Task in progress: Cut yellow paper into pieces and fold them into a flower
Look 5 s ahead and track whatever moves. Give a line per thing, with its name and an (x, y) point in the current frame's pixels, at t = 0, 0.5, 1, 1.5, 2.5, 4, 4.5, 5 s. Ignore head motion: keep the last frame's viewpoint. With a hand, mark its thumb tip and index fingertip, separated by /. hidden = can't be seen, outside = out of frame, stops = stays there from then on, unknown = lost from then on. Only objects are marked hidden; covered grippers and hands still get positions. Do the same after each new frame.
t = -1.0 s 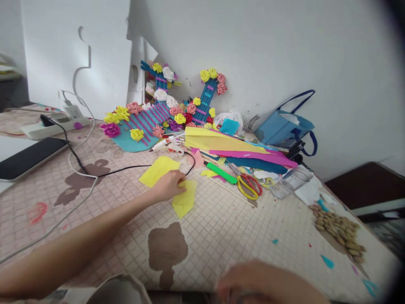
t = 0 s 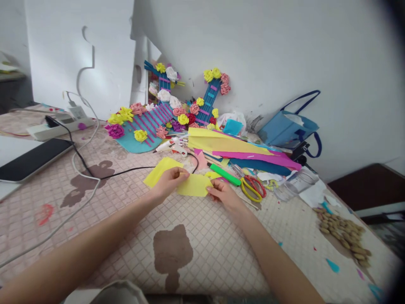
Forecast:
small yellow paper piece: (194, 186) (197, 194) (190, 210) (192, 208) (199, 197) (197, 193) stops
left hand: (192, 176)/(188, 177) (195, 192)/(188, 193) (199, 192)/(194, 196) (197, 189)/(192, 195) (196, 199)/(197, 199) (191, 202)/(191, 202) stops
right hand: (206, 188)/(208, 189) (208, 187)/(210, 189) (199, 194)/(202, 197) (202, 186)/(202, 192) (211, 185)/(212, 181) (203, 205)/(203, 205) stops

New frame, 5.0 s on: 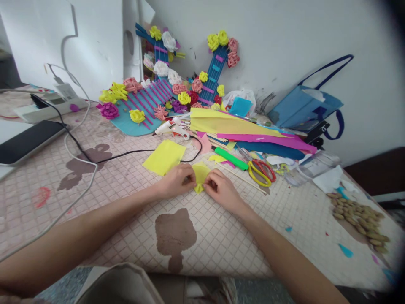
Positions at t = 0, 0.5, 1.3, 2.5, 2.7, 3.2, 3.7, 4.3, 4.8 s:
left hand: (195, 183)/(193, 185) (193, 183)/(193, 184) (194, 184)/(193, 185) (192, 182)/(194, 183) (192, 182)/(193, 183) (193, 183)/(195, 184) (196, 193)/(194, 184) (191, 189)/(194, 189) (193, 185)/(193, 186)

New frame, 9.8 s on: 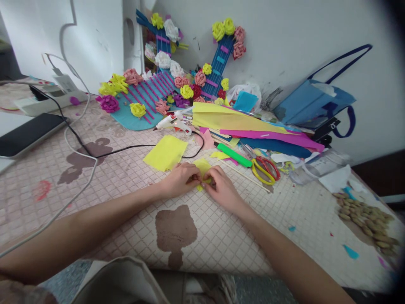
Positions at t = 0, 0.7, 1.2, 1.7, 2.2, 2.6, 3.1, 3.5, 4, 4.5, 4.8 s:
left hand: (198, 181)/(199, 182) (201, 188)/(201, 178) (199, 184)/(200, 179) (204, 187)/(200, 177) (193, 175)/(194, 176) (191, 176)/(194, 172) (188, 171)/(194, 171) (188, 173)/(191, 173) (186, 170)/(190, 170) (183, 171)/(188, 169) (184, 172)/(186, 174)
right hand: (205, 183)/(205, 181) (217, 175)/(214, 172) (214, 168)/(211, 163) (217, 168)/(213, 162) (211, 178)/(208, 170) (216, 177)/(210, 176) (216, 177)/(210, 172) (213, 179)/(208, 175) (213, 177)/(208, 173) (211, 178)/(207, 179) (208, 182)/(205, 178)

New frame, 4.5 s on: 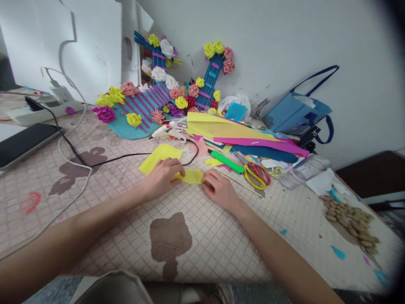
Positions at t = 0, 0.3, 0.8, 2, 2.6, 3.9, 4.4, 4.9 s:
small yellow paper piece: (192, 176) (192, 177) (191, 178) (191, 179) (191, 179) (192, 180) (193, 186) (193, 186)
left hand: (178, 178)/(182, 177) (179, 180)/(181, 181) (178, 180)/(180, 181) (177, 183)/(178, 185) (177, 182)/(177, 184) (179, 183)/(177, 185) (179, 188)/(177, 191) (180, 187)/(177, 191)
right hand: (205, 185)/(201, 186) (203, 188)/(199, 185) (202, 185)/(197, 185) (203, 189)/(203, 189) (204, 186)/(203, 188) (205, 187)/(205, 189) (206, 195)/(207, 197) (206, 194)/(206, 196)

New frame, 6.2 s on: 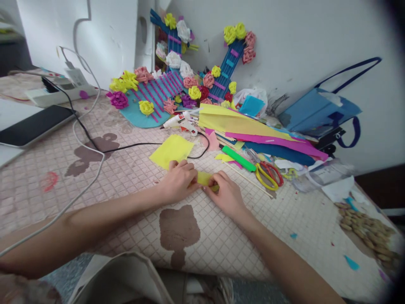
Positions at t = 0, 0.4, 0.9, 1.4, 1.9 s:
left hand: (201, 186)/(193, 184) (195, 184)/(194, 182) (191, 182)/(191, 174) (191, 184)/(190, 173) (188, 175)/(188, 175)
right hand: (205, 186)/(211, 188) (215, 189)/(214, 188) (212, 188)/(215, 184) (212, 188)/(213, 182) (215, 183)/(213, 175)

